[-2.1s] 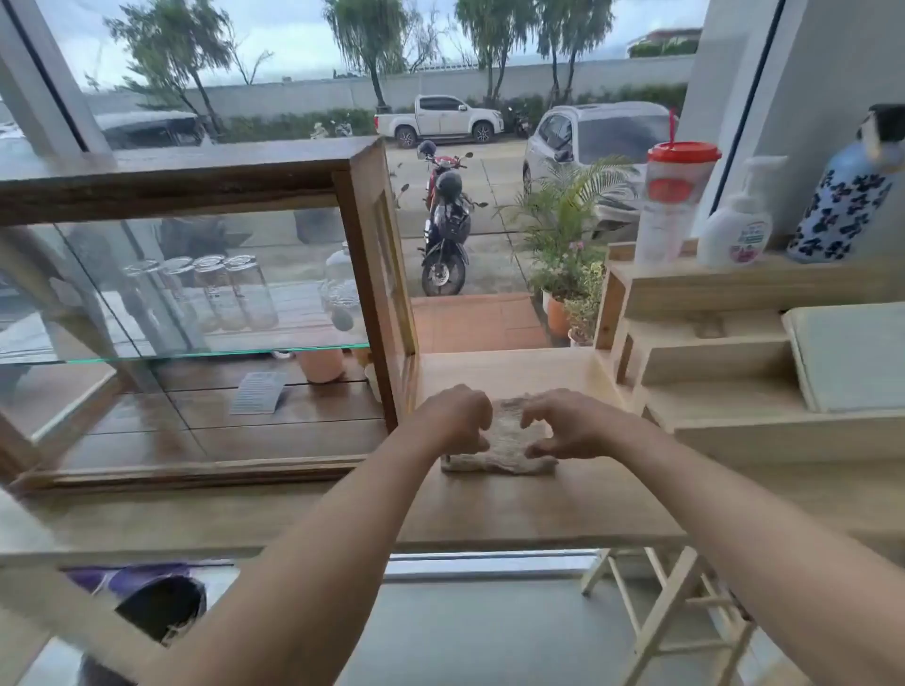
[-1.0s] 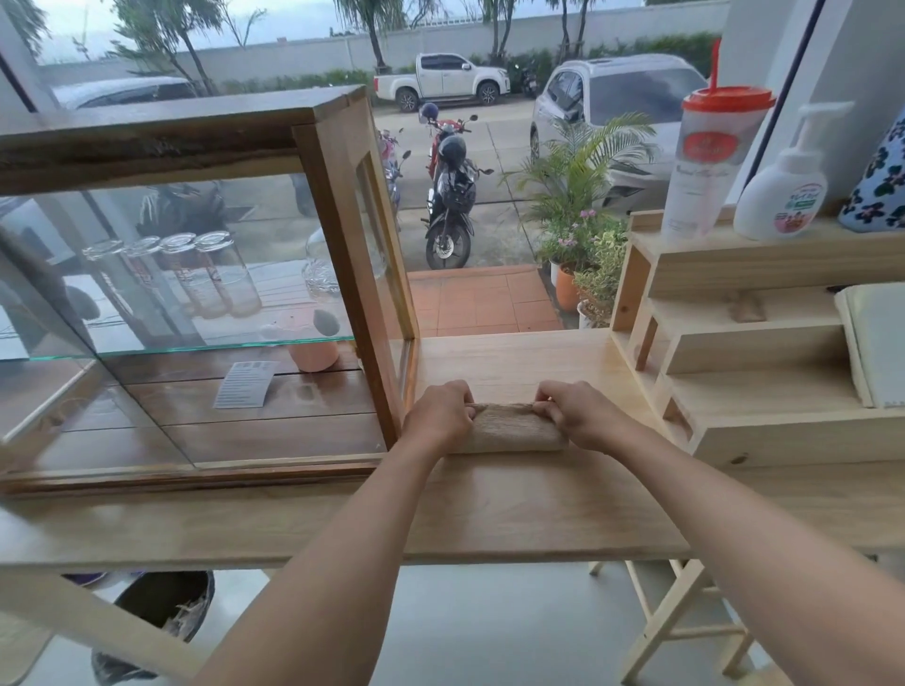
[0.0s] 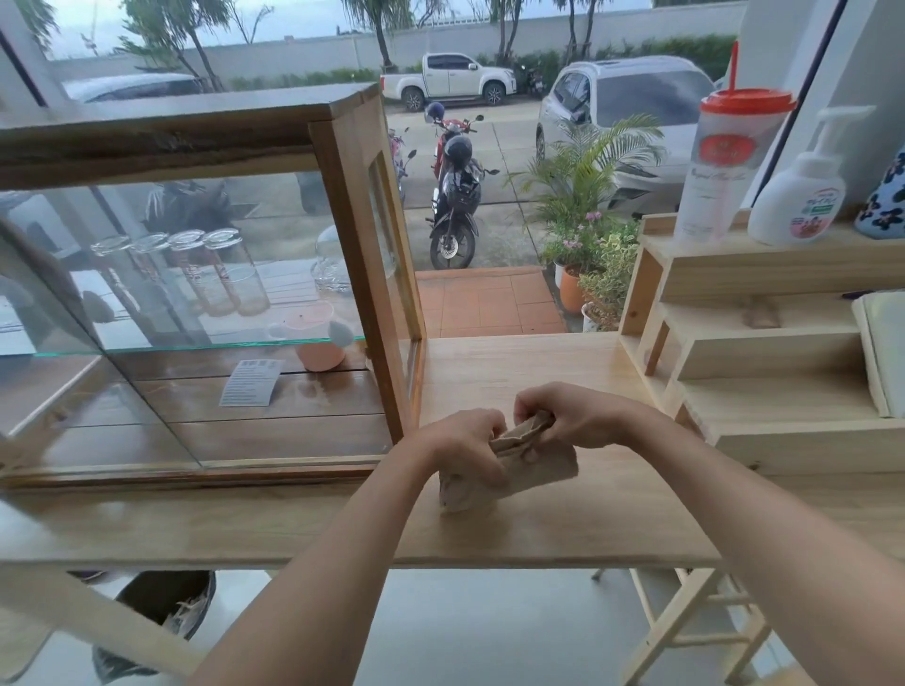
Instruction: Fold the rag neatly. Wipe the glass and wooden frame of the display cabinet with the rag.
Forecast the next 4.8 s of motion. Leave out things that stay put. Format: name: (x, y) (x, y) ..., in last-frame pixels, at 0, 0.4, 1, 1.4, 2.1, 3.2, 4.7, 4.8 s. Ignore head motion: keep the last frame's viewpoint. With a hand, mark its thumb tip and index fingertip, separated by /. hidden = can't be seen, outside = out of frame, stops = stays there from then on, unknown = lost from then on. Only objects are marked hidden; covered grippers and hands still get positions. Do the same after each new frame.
beige cloth rag: (512, 464) (403, 490) (160, 388) (245, 352) (246, 363) (207, 276) (109, 289) (184, 315)
left hand: (509, 475)/(505, 447) (412, 478)/(406, 492) (137, 408)/(118, 363) (248, 357)/(271, 339) (270, 389)/(299, 358) (217, 302)/(248, 264) (112, 324)/(65, 270) (196, 337)/(176, 294)
right hand: (530, 461)/(525, 435) (448, 423)/(458, 376) (348, 479)/(393, 394) (351, 450)/(397, 398) (344, 450)/(388, 405) (347, 450)/(386, 406) (346, 456)/(398, 389) (345, 458)/(397, 392)

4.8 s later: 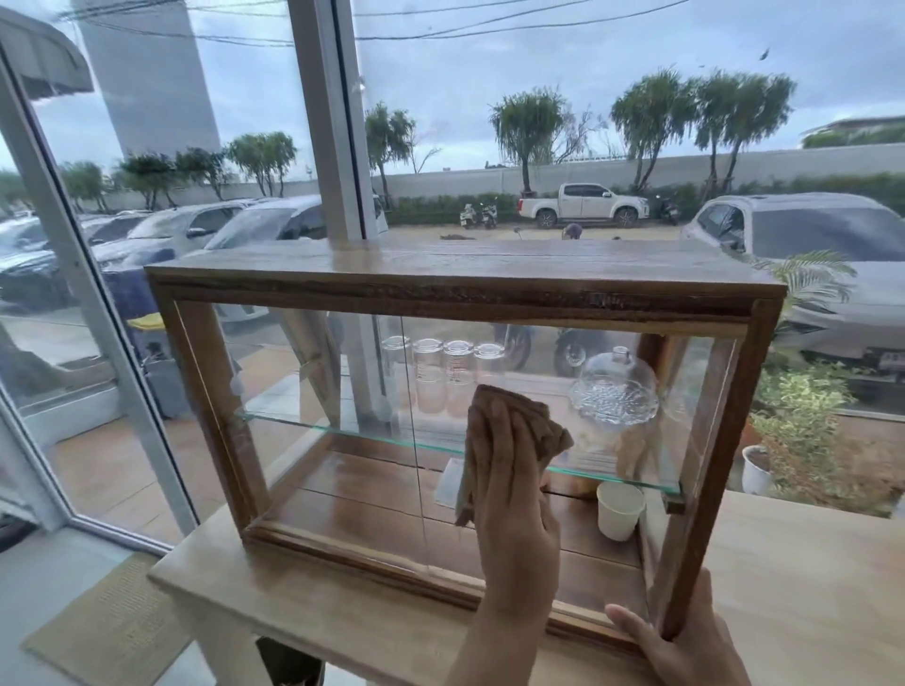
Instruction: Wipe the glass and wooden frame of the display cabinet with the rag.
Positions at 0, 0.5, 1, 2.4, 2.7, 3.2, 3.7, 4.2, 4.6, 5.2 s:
beige cloth rag: (515, 434) (503, 377) (519, 430) (495, 390) (572, 443) (564, 412) (583, 469) (589, 461) (526, 520) (563, 583)
left hand: (526, 459)/(513, 413) (483, 413)/(502, 364) (521, 457)/(535, 418) (495, 409)/(519, 384) (593, 466)/(625, 439) (581, 447)/(620, 420) (608, 499)/(651, 467) (612, 488)/(651, 459) (537, 549)/(575, 527) (585, 620)/(625, 600)
right hand: (604, 617)/(660, 548) (608, 611)/(659, 547) (613, 614)/(663, 556) (612, 615)/(659, 564) (616, 614)/(665, 576) (616, 610)/(669, 572) (615, 608)/(670, 569) (615, 606)/(665, 561) (615, 605)/(667, 563) (628, 541)/(680, 483)

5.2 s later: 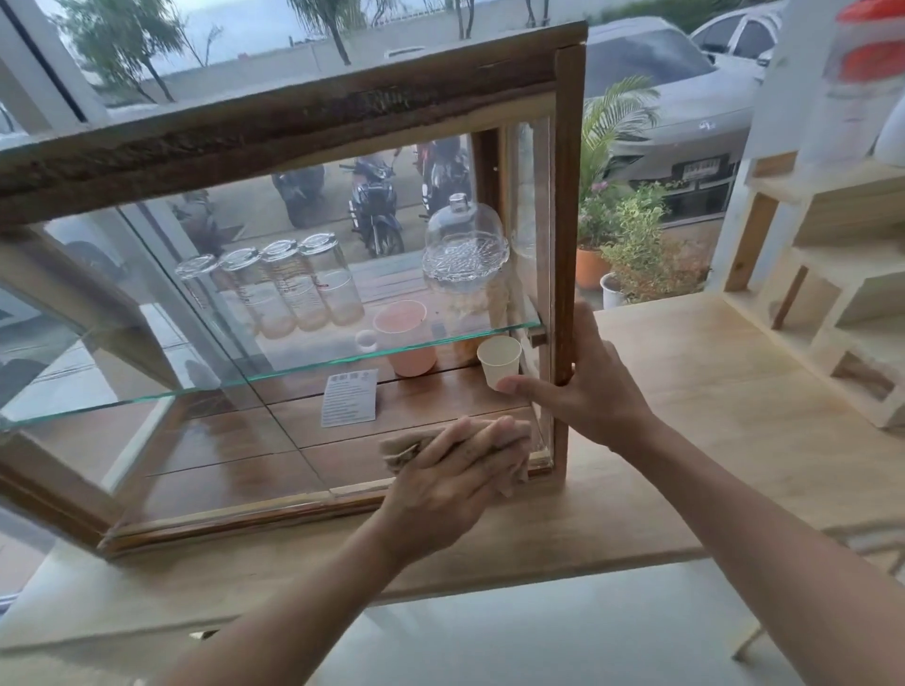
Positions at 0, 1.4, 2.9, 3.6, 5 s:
beige cloth rag: (460, 450) (492, 469) (488, 468) (459, 453) (396, 421)
left hand: (486, 472)/(516, 440) (493, 457)/(494, 476) (482, 478)/(488, 483) (454, 469)/(458, 472) (405, 405)/(385, 410)
right hand: (503, 388)/(538, 316) (509, 382)/(549, 322) (514, 381)/(551, 323) (513, 380)/(548, 324) (512, 450)/(546, 400)

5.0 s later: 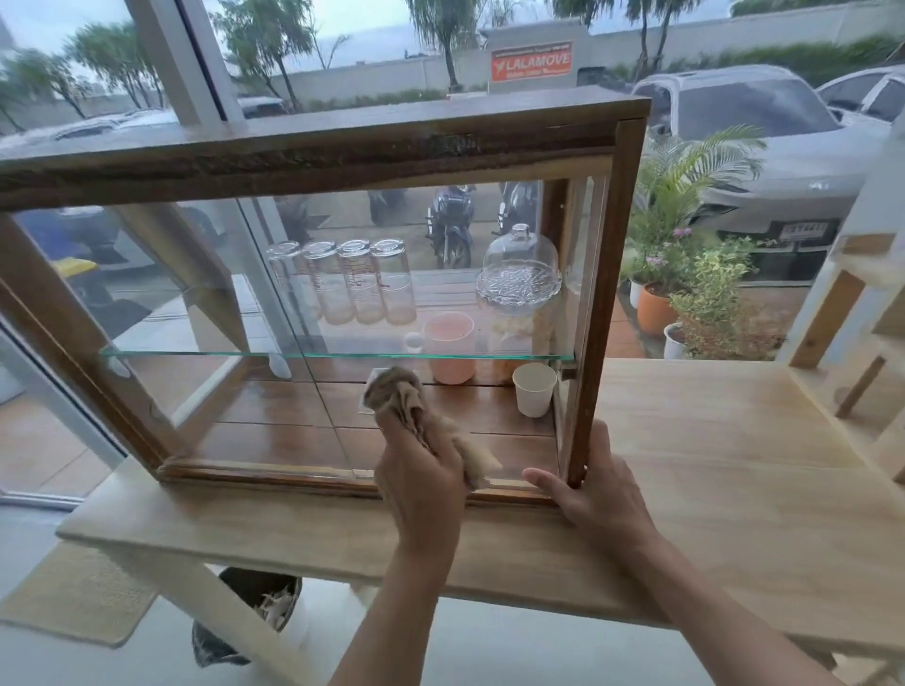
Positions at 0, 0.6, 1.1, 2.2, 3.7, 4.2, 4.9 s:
beige cloth rag: (421, 420) (412, 483) (428, 478) (386, 466) (409, 442) (402, 337) (407, 302)
left hand: (433, 407)/(414, 408) (370, 467)/(358, 471) (400, 461)/(384, 460) (362, 451)/(345, 451) (417, 440)/(404, 430) (415, 341)/(388, 323) (416, 309)/(388, 288)

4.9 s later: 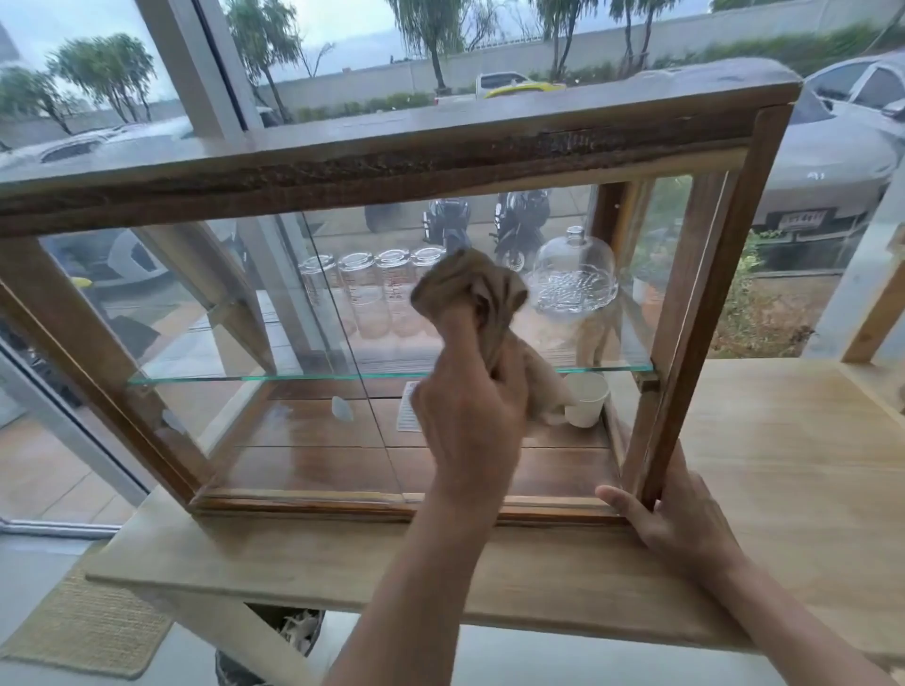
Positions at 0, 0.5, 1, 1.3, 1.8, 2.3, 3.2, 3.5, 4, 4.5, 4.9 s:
beige cloth rag: (485, 318) (422, 350) (526, 346) (352, 346) (235, 391) (238, 440) (296, 444) (290, 395) (286, 407) (287, 346) (269, 305)
left hand: (495, 326)/(465, 304) (448, 343)/(410, 313) (549, 366)/(528, 343) (372, 351)/(338, 336) (248, 404)/(222, 384) (238, 453)/(232, 432) (285, 448)/(307, 428) (284, 402)/(293, 377) (286, 416)/(283, 382) (282, 359)/(290, 320) (272, 318)/(265, 281)
right hand: (602, 493)/(636, 444) (603, 487)/(635, 440) (602, 487)/(637, 442) (592, 489)/(633, 449) (446, 558)/(479, 506) (335, 608)/(391, 476) (326, 592)/(385, 474) (327, 592)/(386, 475) (327, 593)/(386, 475) (323, 594)/(383, 472) (313, 596)/(373, 474)

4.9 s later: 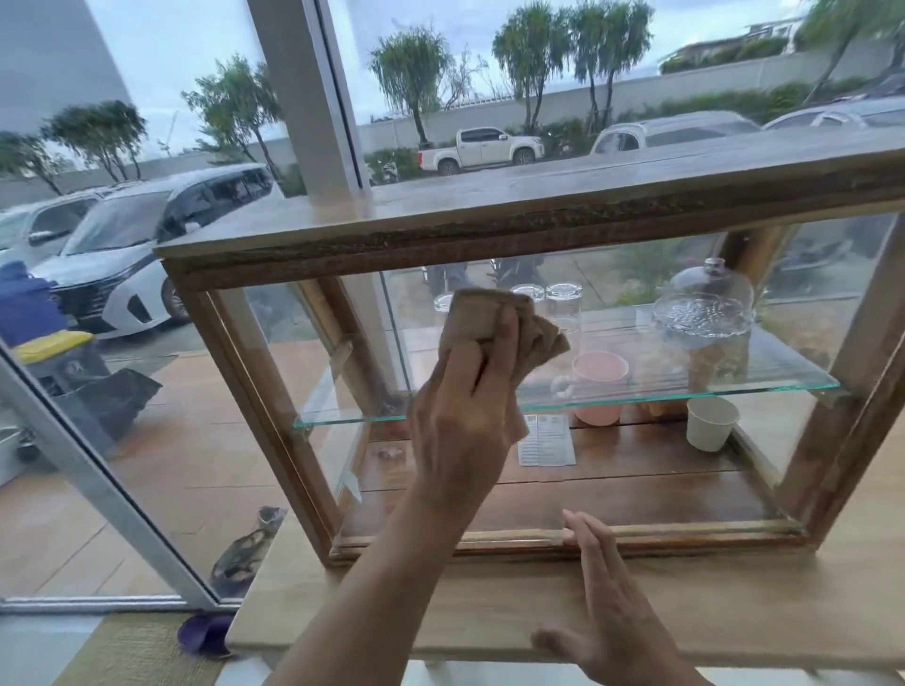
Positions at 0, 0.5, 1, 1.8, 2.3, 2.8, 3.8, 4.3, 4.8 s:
beige cloth rag: (498, 339) (445, 326) (395, 388) (329, 361) (301, 385) (399, 418) (355, 440) (445, 376) (379, 321)
left hand: (500, 352)/(495, 317) (442, 341)/(432, 301) (406, 401)/(390, 370) (336, 366)/(308, 335) (317, 390)/(295, 359) (410, 438)/(395, 402) (375, 456)/(351, 419) (438, 402)/(423, 352) (375, 353)/(356, 301)
right hand: (524, 644)/(560, 508) (520, 630)/(554, 510) (520, 623)/(552, 517) (549, 598)/(534, 513) (508, 619)/(544, 524) (525, 647)/(551, 511) (513, 645)/(543, 512) (520, 651)/(544, 512) (519, 646)/(548, 507)

